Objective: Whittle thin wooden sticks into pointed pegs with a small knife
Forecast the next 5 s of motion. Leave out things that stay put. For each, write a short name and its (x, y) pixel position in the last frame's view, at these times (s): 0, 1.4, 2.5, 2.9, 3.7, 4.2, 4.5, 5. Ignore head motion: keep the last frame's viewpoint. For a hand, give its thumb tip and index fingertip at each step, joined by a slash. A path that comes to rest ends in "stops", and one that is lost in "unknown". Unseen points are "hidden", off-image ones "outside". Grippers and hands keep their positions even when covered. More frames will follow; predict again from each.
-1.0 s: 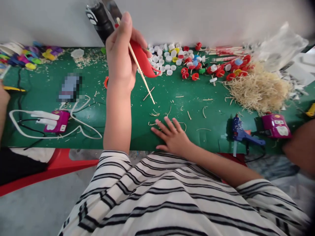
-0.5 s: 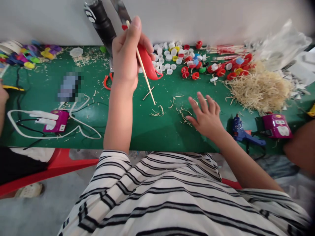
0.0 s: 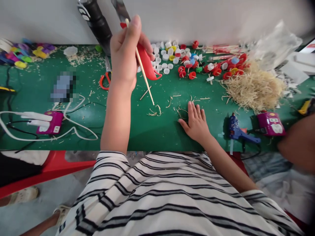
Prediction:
thin wooden stick: (140, 62) (152, 71) (169, 93) (169, 95) (176, 93) (170, 79) (168, 77) (170, 82)
red utility knife: (135, 41) (149, 48) (170, 70) (169, 75) (179, 71) (196, 73) (191, 70) (187, 80)
small bunch of wood shavings: (179, 108) (187, 104) (189, 92) (190, 91) stops
left hand: outside/(149, 50) (148, 24)/(160, 61) (181, 69)/(177, 87) (177, 72)/(177, 87) (182, 81)/(193, 79) (171, 64)/(180, 59) (170, 57)/(175, 56) (187, 74)/(183, 65)
right hand: (180, 120)/(190, 101) (186, 139)/(180, 126) (177, 106)/(176, 99) (182, 103)/(183, 94) (173, 97)/(173, 88) (184, 87)/(184, 79) (182, 89)/(182, 80) (185, 88)/(184, 78)

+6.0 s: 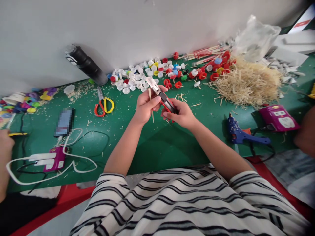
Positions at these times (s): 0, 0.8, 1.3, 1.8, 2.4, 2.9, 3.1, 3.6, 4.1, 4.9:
thin wooden stick: (151, 105) (150, 106) (149, 106) (147, 104) (144, 104) (144, 104) stops
red utility knife: (163, 98) (175, 101) (179, 100) (171, 109) (164, 114) (161, 116) (163, 111) stops
left hand: (161, 98)/(165, 91) (150, 83)/(161, 94) (140, 78)/(155, 94) (134, 78)/(147, 98) (146, 85)/(139, 99) (145, 86)/(136, 99) (144, 87)/(136, 98) (143, 85)/(135, 97) (142, 85)/(135, 96) (146, 84)/(137, 99)
right hand: (163, 115)/(163, 106) (170, 105)/(173, 109) (171, 99)/(179, 108) (160, 111)/(172, 114) (160, 117)/(164, 117) (159, 117)/(164, 116) (159, 115)/(164, 113) (161, 114)/(165, 114) (160, 115)/(165, 116) (162, 117)/(166, 118)

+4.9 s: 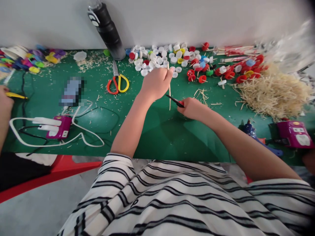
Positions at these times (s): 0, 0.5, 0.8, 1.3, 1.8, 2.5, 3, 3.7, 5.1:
thin wooden stick: (169, 87) (171, 88) (172, 88) (173, 95) (174, 94) (175, 92) (173, 97) (175, 97) (178, 97)
red utility knife: (180, 104) (182, 105) (184, 107) (188, 111) (188, 112) (190, 112) (189, 115) (190, 116) (188, 113)
left hand: (180, 66)/(163, 83) (182, 68)/(166, 83) (184, 68)/(169, 83) (175, 71)/(165, 85) (181, 70)/(167, 85) (168, 54)/(176, 81) (165, 51)/(165, 84) (168, 51)/(167, 88) (194, 56)/(177, 83)
right hand: (179, 109)/(182, 111) (180, 111)/(183, 113) (181, 112)/(185, 115) (185, 115)/(189, 118) (186, 116)/(189, 119) (187, 116)/(190, 119) (186, 118)/(190, 121) (186, 119)/(191, 121) (187, 115)/(182, 103)

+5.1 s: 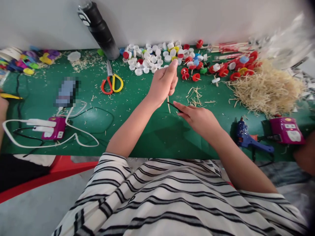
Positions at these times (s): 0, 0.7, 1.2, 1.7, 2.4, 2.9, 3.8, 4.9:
thin wooden stick: (168, 96) (170, 97) (165, 95) (167, 95) (170, 96) (181, 94) (181, 89) (183, 93)
red utility knife: (181, 111) (183, 111) (194, 119) (190, 118) (189, 119) (187, 122) (186, 120) (188, 108)
left hand: (181, 55)/(166, 82) (179, 56)/(170, 82) (170, 51)/(160, 79) (174, 54)/(164, 80) (178, 54)/(167, 83) (191, 45)/(176, 79) (186, 51)/(190, 75) (198, 66)/(187, 81)
right hand: (180, 113)/(176, 102) (179, 114)/(186, 113) (189, 122)/(196, 124) (187, 120)/(193, 123) (185, 121)/(191, 123) (184, 123)/(189, 124) (184, 123)/(188, 124) (185, 110)/(190, 111)

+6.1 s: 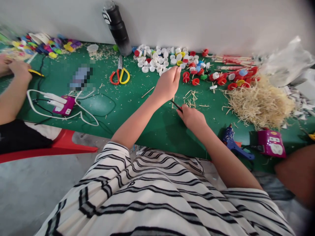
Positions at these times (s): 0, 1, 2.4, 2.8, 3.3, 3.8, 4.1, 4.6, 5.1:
red utility knife: (181, 109) (181, 106) (180, 111) (180, 108) (179, 111) (177, 111) (176, 112) (183, 120) (184, 104)
left hand: (189, 68)/(178, 80) (185, 65)/(183, 77) (182, 64)/(178, 76) (187, 64)/(181, 76) (184, 63)/(179, 76) (180, 64)/(178, 75) (174, 64)/(174, 76) (184, 64)/(180, 77) (191, 66)/(182, 79)
right hand: (177, 111)/(182, 113) (178, 106)/(183, 108) (178, 112)/(182, 114) (176, 108)/(181, 110) (177, 113)/(181, 115) (175, 113)/(179, 114) (175, 114)/(180, 115) (182, 122)/(187, 124) (180, 104)/(185, 105)

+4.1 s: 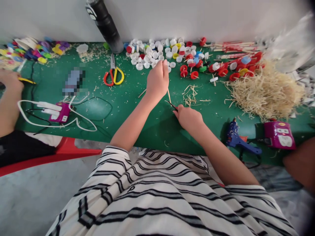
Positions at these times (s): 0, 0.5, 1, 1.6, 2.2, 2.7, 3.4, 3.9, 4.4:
thin wooden stick: (167, 88) (171, 90) (174, 90) (173, 89) (170, 86) (175, 89) (180, 87) (177, 85) (168, 86)
red utility knife: (176, 109) (184, 117) (183, 101) (181, 101) (181, 106) (182, 100) (183, 106) (178, 104) (179, 109)
left hand: (168, 58)/(170, 71) (179, 57)/(177, 72) (187, 58)/(178, 74) (184, 55)/(176, 73) (176, 55)/(171, 73) (194, 55)/(178, 72) (197, 59)/(182, 73) (186, 61)/(180, 73) (171, 60)/(170, 73)
right hand: (175, 111)/(179, 112) (182, 119)/(187, 120) (178, 101)/(184, 101) (177, 102)/(181, 103) (178, 107)/(184, 108) (178, 102)/(183, 102) (179, 106)/(184, 108) (175, 105)/(179, 107) (176, 111)/(181, 113)

